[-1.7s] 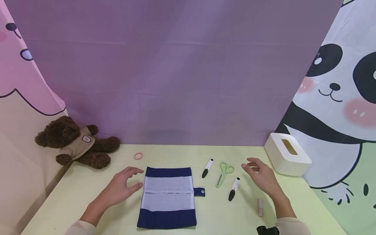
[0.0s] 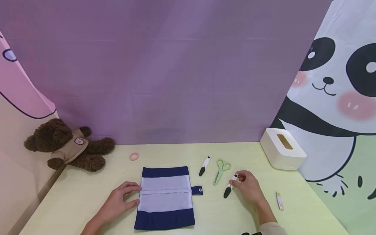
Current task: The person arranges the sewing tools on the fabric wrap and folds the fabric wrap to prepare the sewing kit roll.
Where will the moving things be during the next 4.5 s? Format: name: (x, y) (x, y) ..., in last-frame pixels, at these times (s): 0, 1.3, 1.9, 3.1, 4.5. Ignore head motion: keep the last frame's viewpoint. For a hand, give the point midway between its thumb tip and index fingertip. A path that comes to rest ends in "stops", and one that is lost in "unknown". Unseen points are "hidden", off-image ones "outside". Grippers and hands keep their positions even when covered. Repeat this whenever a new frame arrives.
white thread snips with black cap: (230, 186) (197, 166) (168, 167) (150, 177) (147, 191)
right hand: (238, 176) (205, 155) (176, 155) (159, 166) (157, 178)

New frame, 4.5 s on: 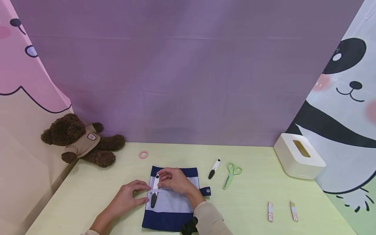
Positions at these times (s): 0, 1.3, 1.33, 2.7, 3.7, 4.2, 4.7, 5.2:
white thread snips with black cap: (155, 191) (154, 196) stops
right hand: (166, 178) (165, 182) (165, 182) (165, 182) (216, 163) (242, 160) (242, 166) (241, 167)

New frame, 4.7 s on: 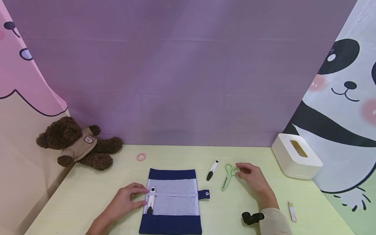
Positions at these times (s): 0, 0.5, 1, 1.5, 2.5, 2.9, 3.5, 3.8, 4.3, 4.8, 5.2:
light green scissors: (229, 176) (229, 176) (228, 176) (229, 173) (227, 171) (226, 169) (205, 164) (193, 166) (177, 171) (170, 172) (170, 172)
right hand: (241, 167) (239, 168) (239, 169) (241, 168) (240, 162) (238, 158) (217, 154) (206, 155) (189, 159) (182, 161) (182, 161)

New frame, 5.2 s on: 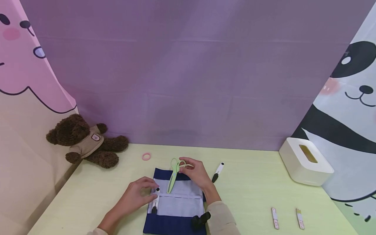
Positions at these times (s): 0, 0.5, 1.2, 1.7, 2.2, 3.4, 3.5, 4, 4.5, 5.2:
light green scissors: (175, 173) (173, 177) (170, 188) (169, 194) stops
left hand: (167, 189) (173, 192) (173, 193) (174, 192) (173, 192) (173, 193) (173, 193) (175, 191) (181, 193) unknown
right hand: (187, 162) (185, 166) (181, 174) (180, 180) (181, 180) (181, 184) (181, 184) (206, 166) (229, 160) (226, 164)

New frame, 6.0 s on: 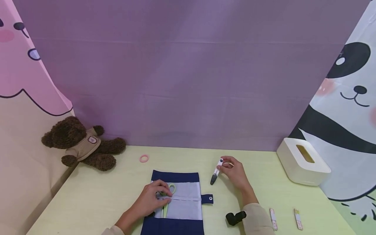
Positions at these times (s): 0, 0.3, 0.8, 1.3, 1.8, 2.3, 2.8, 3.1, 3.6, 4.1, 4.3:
white thread snips with black cap: (217, 172) (210, 170) (196, 172) (182, 180) (180, 182) (178, 188) (177, 193) (176, 196) (176, 199) stops
right hand: (225, 161) (219, 159) (204, 160) (190, 166) (188, 170) (187, 174) (186, 179) (186, 180) (185, 183) stops

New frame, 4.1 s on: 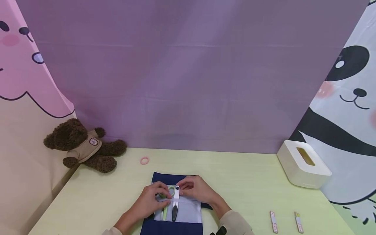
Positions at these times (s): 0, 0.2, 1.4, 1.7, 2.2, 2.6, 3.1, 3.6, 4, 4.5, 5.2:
left hand: (179, 197) (179, 204) (181, 219) (180, 219) (181, 218) (181, 219) (181, 219) (181, 218) (188, 201) stops
right hand: (185, 187) (185, 186) (185, 189) (185, 189) (185, 190) (195, 187) (242, 187) (289, 201) (305, 209) (302, 210) (301, 211)

